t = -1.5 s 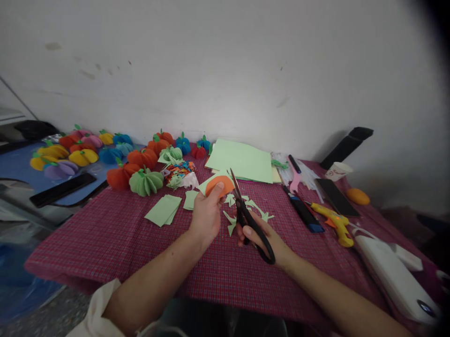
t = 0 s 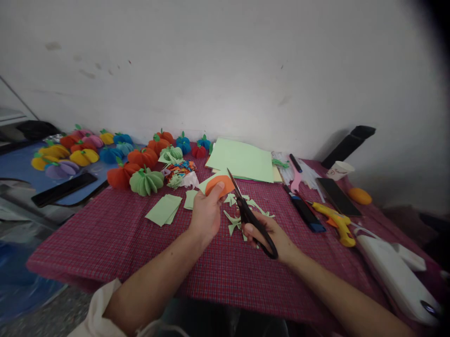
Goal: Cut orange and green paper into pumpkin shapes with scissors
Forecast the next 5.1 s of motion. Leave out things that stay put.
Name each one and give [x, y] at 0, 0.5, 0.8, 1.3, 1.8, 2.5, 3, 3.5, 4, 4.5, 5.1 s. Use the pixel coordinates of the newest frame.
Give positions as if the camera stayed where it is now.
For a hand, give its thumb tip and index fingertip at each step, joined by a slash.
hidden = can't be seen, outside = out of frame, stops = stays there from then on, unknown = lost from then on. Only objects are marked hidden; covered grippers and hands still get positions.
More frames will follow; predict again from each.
black scissors: [248, 215] [254, 214] [255, 212] [262, 212] [263, 213] [262, 213] [264, 214] [270, 217] [275, 219] [283, 225] [285, 227]
orange paper template: [219, 186] [220, 186] [220, 185] [226, 190] [230, 194] [230, 194] [230, 194] [233, 198] [235, 201] [239, 207] [243, 214]
green paper cut to a rounded shape: [212, 180] [212, 179] [212, 179] [221, 181] [224, 183] [226, 183] [226, 184] [228, 186] [230, 188] [235, 194] [241, 201]
left hand: [224, 184]/[222, 184] [225, 184]/[222, 183] [225, 183]/[223, 183] [233, 188]/[233, 187] [237, 192]/[239, 192] [237, 193]/[237, 192] [237, 193]/[238, 192] [240, 197]/[241, 196] [242, 201]/[243, 199] [246, 208]/[247, 208] [249, 219]/[254, 214]
right hand: [245, 226]/[237, 218] [251, 227]/[244, 221] [255, 226]/[249, 223] [266, 226]/[253, 221] [267, 226]/[256, 222] [265, 227]/[252, 219] [269, 227]/[257, 224] [275, 231]/[265, 228] [280, 235]/[269, 232] [290, 243]/[274, 233] [296, 246]/[271, 226]

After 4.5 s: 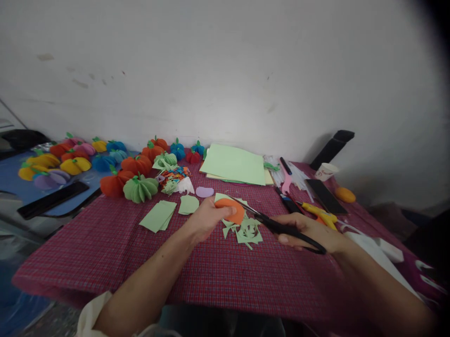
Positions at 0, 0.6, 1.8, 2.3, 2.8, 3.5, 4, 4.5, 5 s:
black scissors: [272, 225] [274, 227] [271, 225] [274, 224] [279, 226] [273, 208] [248, 210] [252, 206] [256, 197]
orange paper template: [231, 210] [235, 217] [236, 219] [236, 222] [237, 226] [237, 225] [237, 227] [238, 221] [235, 205]
green paper cut to a rounded shape: [227, 198] [233, 204] [234, 207] [235, 210] [237, 213] [236, 213] [235, 213] [236, 209] [238, 192]
left hand: [237, 211]/[238, 211] [241, 220]/[245, 216] [240, 222]/[245, 218] [240, 226]/[244, 224] [240, 230]/[244, 228] [240, 228]/[239, 229] [240, 230]/[240, 231] [244, 225]/[243, 223] [239, 200]/[238, 197]
right hand: [279, 242]/[265, 234] [284, 244]/[262, 226] [277, 243]/[256, 226] [281, 243]/[261, 229] [292, 249]/[265, 227] [265, 228]/[265, 207] [242, 227]/[241, 207] [245, 222]/[245, 204] [242, 209]/[250, 194]

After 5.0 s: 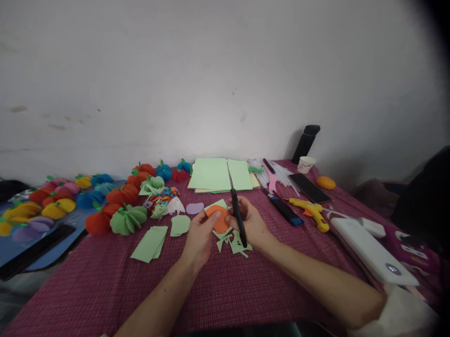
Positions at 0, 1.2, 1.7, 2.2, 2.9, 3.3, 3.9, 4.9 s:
black scissors: [236, 206] [263, 252] [257, 248] [244, 237] [246, 237] [247, 235] [250, 236] [253, 235]
orange paper template: [218, 218] [211, 219] [210, 220] [216, 224] [217, 226] [217, 226] [218, 228] [225, 238]
left hand: [220, 212]/[221, 209] [213, 210]/[213, 211] [212, 211]/[213, 210] [218, 216]/[220, 215] [220, 218]/[222, 216] [220, 218]/[222, 216] [221, 219]/[223, 217] [232, 232]/[232, 230]
right hand: [224, 221]/[231, 204] [265, 269]/[253, 258] [257, 263]/[250, 256] [244, 251]/[237, 245] [243, 250]/[238, 243] [245, 249]/[239, 242] [248, 251]/[248, 250] [258, 253]/[247, 246]

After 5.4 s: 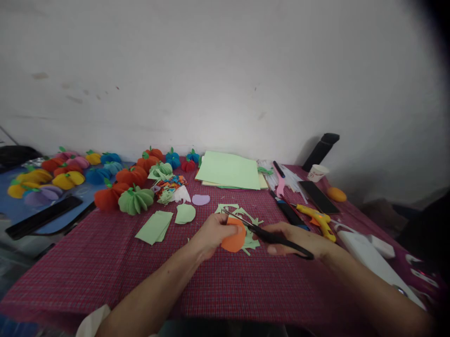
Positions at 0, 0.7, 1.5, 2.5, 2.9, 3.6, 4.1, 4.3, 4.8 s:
black scissors: [264, 234] [271, 235] [276, 229] stops
orange paper template: [234, 234] [235, 238] [235, 239] [225, 216] [234, 210] [236, 208] [235, 210] [235, 212] [230, 214]
left hand: [243, 230]/[241, 228] [244, 235]/[243, 234] [245, 237]/[242, 237] [228, 206]/[230, 209] [230, 208]/[232, 208] [227, 205]/[232, 208] [226, 205]/[231, 210] [228, 210]/[228, 214] [223, 208]/[222, 211]
right hand: [269, 252]/[259, 247] [274, 253]/[271, 249] [275, 243]/[270, 240] [227, 215]/[229, 213] [238, 208]/[236, 208] [238, 208]/[235, 207] [237, 209]/[233, 206] [237, 209]/[232, 204] [231, 215]/[229, 213]

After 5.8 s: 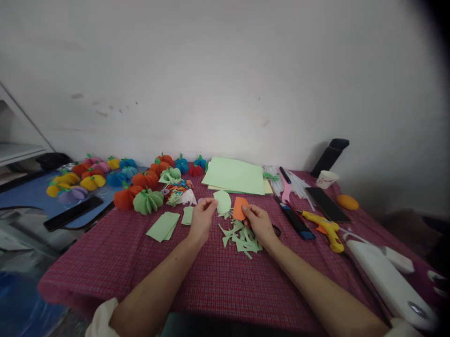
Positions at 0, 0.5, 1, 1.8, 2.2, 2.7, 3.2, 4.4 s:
orange paper template: [240, 209] [238, 212] [235, 214] [231, 221] [231, 222] [230, 224] [231, 219] [230, 229]
green paper cut to a rounded shape: [222, 202] [173, 205] [191, 214] stops
green paper rectangle: [162, 226] [162, 226] [162, 226] [162, 226] [162, 226] [168, 225] [164, 218] [227, 199]
left hand: [218, 201]/[217, 202] [170, 204]/[166, 204] [185, 211]/[184, 212] [166, 228]/[158, 223] [166, 229]/[159, 223] [166, 229]/[160, 223] [161, 219]/[160, 229] [225, 195]/[223, 197]
right hand: [244, 206]/[243, 215] [240, 210]/[241, 220] [238, 213]/[240, 223] [234, 219]/[236, 228] [233, 221]/[236, 229] [233, 222]/[236, 230] [234, 218]/[235, 225] [233, 228]/[231, 233]

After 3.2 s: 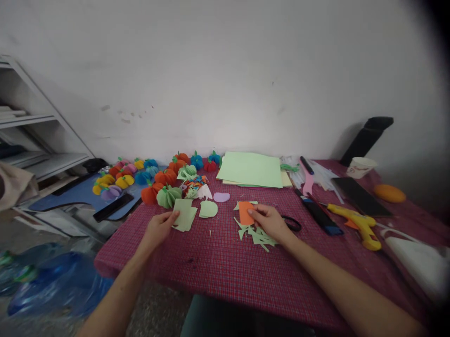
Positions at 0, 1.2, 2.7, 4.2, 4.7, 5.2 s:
orange paper template: [246, 213] [245, 223] [243, 226] [249, 208] [256, 205] [258, 201]
green paper rectangle: [182, 212] [242, 188] [233, 199] [240, 184] [231, 186] [247, 192]
left hand: [180, 212]/[181, 222] [239, 190]/[237, 191] unknown
right hand: [249, 212]/[250, 218] [248, 221]/[246, 226] [251, 227]/[242, 223] [259, 213]/[252, 210] [265, 209]/[258, 205] [261, 202]/[260, 205]

